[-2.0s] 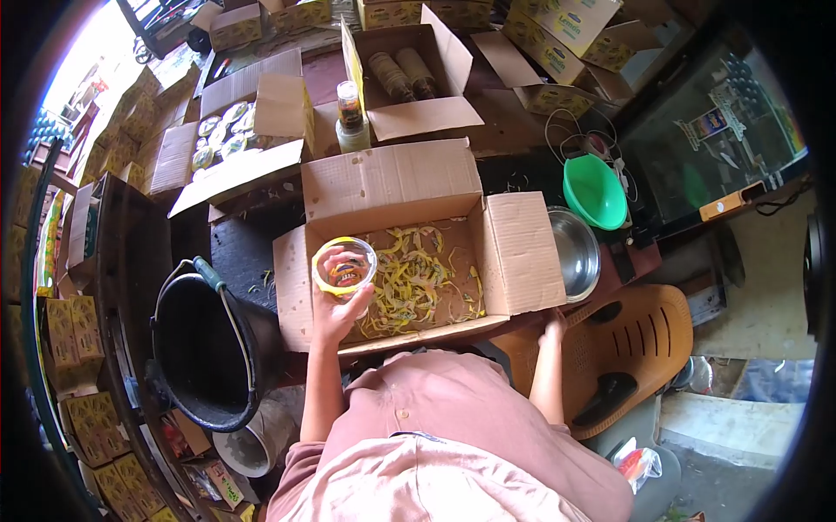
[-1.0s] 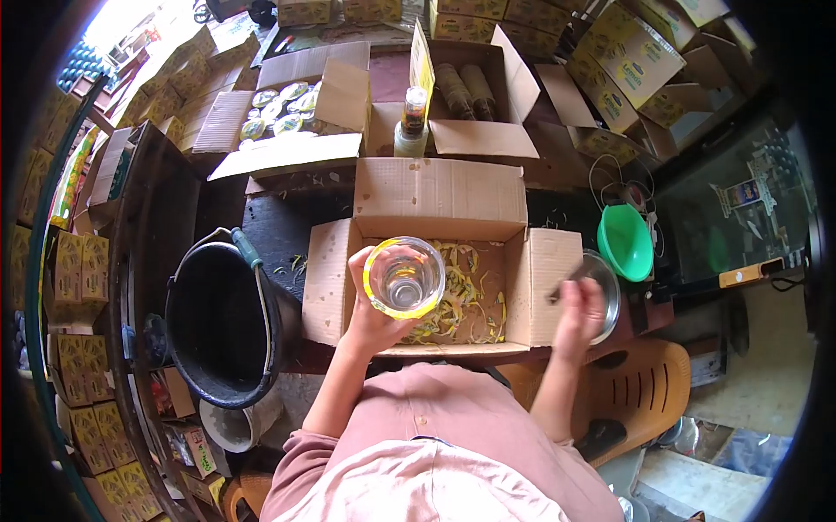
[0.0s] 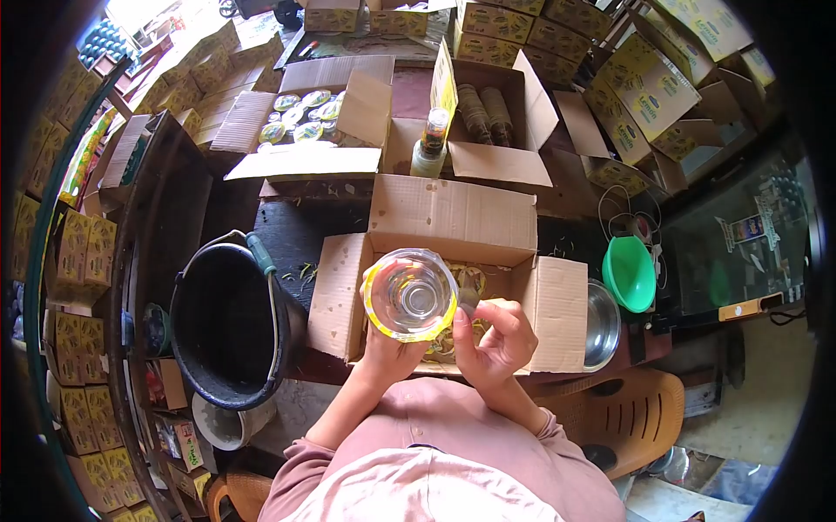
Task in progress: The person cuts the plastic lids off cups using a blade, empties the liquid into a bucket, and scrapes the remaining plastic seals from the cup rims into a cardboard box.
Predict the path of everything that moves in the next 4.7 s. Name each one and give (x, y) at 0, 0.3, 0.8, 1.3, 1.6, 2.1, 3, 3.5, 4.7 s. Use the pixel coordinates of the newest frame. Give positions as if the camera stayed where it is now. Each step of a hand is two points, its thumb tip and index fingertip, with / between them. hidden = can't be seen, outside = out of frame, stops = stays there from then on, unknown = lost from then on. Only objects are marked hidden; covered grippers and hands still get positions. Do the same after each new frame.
clear plastic cup with yellow rim: (411, 298) (414, 298) (421, 301) (420, 306) (424, 308) (420, 304) (428, 313) (434, 321) (429, 321)
small metal blade: (468, 305) (466, 304) (473, 292) (472, 293) (475, 291) (482, 290) (475, 298) (479, 293) (474, 299)
left hand: (437, 323)/(398, 268) (438, 323)/(401, 268) (438, 329)/(413, 275) (434, 335)/(415, 278) (435, 337)/(418, 278) (438, 335)/(416, 270) (440, 341)/(423, 281) (444, 353)/(431, 288) (445, 353)/(427, 284)

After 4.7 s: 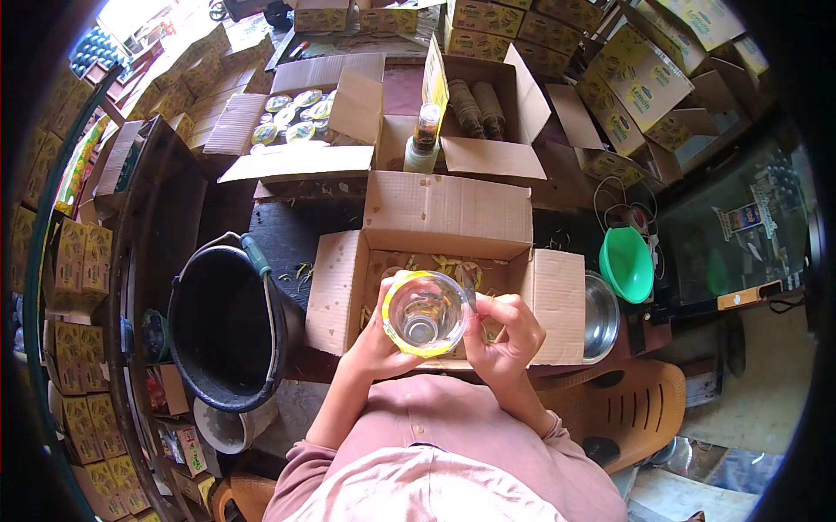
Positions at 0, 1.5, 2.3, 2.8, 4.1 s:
clear plastic cup with yellow rim: (425, 316) (428, 301) (435, 315) (433, 311) (428, 298)
left hand: (442, 348)/(422, 279) (447, 331)/(425, 270) (448, 349)/(435, 284) (447, 347)/(433, 282) (444, 322)/(422, 267)

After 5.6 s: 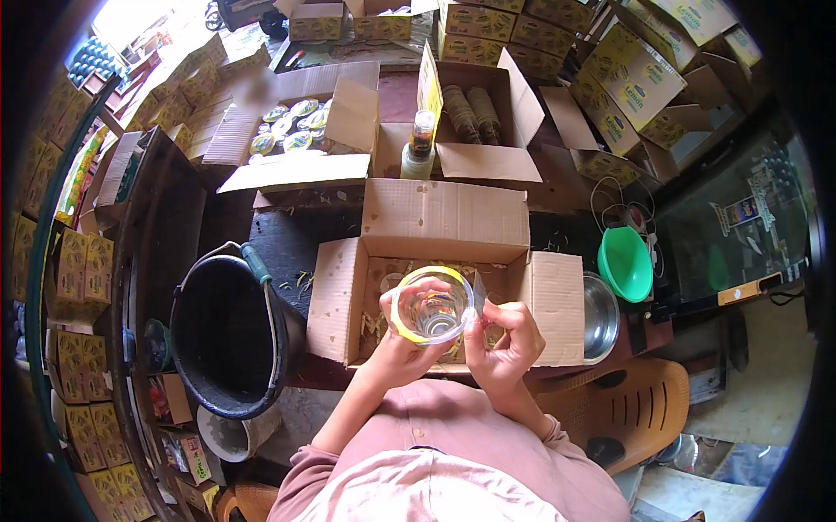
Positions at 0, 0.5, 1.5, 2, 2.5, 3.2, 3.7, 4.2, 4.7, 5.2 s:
clear plastic cup with yellow rim: (434, 309) (430, 311) (427, 303) (429, 307) (421, 307) (431, 320) (426, 296) (422, 296) (427, 301) (430, 303)
small metal blade: (478, 295) (473, 293) (468, 288) (471, 282) (471, 289) (470, 290) (477, 284) (457, 299) (467, 284) (473, 289)
left hand: (452, 337)/(426, 283) (447, 341)/(428, 286) (441, 331)/(419, 270) (448, 338)/(434, 284) (442, 342)/(418, 279) (448, 354)/(434, 293) (426, 317)/(418, 265) (430, 322)/(410, 266) (447, 335)/(418, 275) (448, 339)/(420, 274)
right hand: (474, 316)/(484, 309) (469, 315)/(480, 306) (465, 310)/(476, 303) (467, 306)/(477, 296) (468, 310)/(478, 305) (472, 313)/(478, 304) (473, 306)/(482, 300) (458, 311)/(467, 307) (465, 304)/(473, 299) (467, 307)/(478, 303)

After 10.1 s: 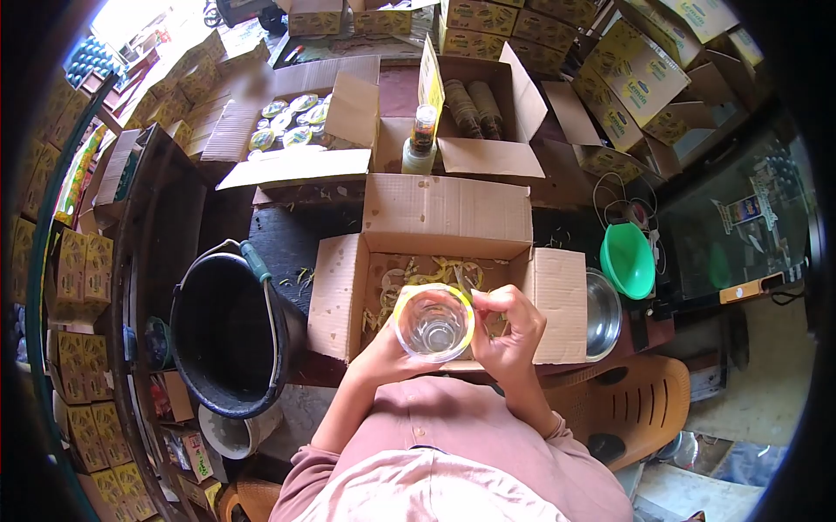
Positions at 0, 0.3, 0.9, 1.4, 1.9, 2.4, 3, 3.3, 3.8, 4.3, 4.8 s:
clear plastic cup with yellow rim: (435, 325) (428, 314) (430, 308) (430, 312) (432, 314) (438, 306) (435, 306) (432, 309) (434, 314) (430, 315) (436, 325)
left hand: (454, 358)/(442, 294) (447, 335)/(427, 278) (456, 335)/(430, 279) (454, 340)/(430, 281) (455, 349)/(435, 286) (447, 333)/(434, 269) (453, 340)/(431, 272) (450, 345)/(430, 276) (444, 353)/(438, 280) (444, 355)/(432, 282) (445, 366)/(442, 295)

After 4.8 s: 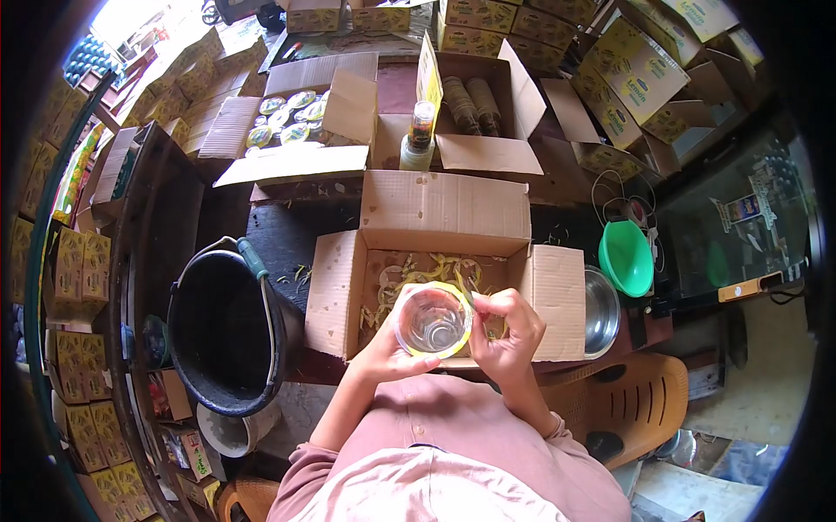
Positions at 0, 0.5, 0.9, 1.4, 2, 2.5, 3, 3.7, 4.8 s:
clear plastic cup with yellow rim: (434, 322) (431, 319) (426, 305) (429, 308) (431, 313) (436, 324) (426, 310) (432, 320) (426, 323)
small metal blade: (465, 288) (465, 283) (466, 295) (465, 304) (471, 297) (466, 286) (471, 305) (475, 296) (478, 317)
left hand: (443, 363)/(440, 291) (458, 352)/(440, 291) (448, 333)/(429, 273) (451, 334)/(430, 277) (452, 343)/(435, 286) (451, 356)/(445, 298) (454, 341)/(434, 280) (450, 345)/(440, 291) (449, 347)/(429, 291)
right hand: (473, 310)/(476, 303) (468, 307)/(474, 296) (465, 312)/(474, 305) (464, 316)/(474, 310) (470, 315)/(478, 309) (470, 309)/(476, 300) (467, 320)/(479, 314) (473, 315)/(483, 307) (478, 328)/(486, 326)

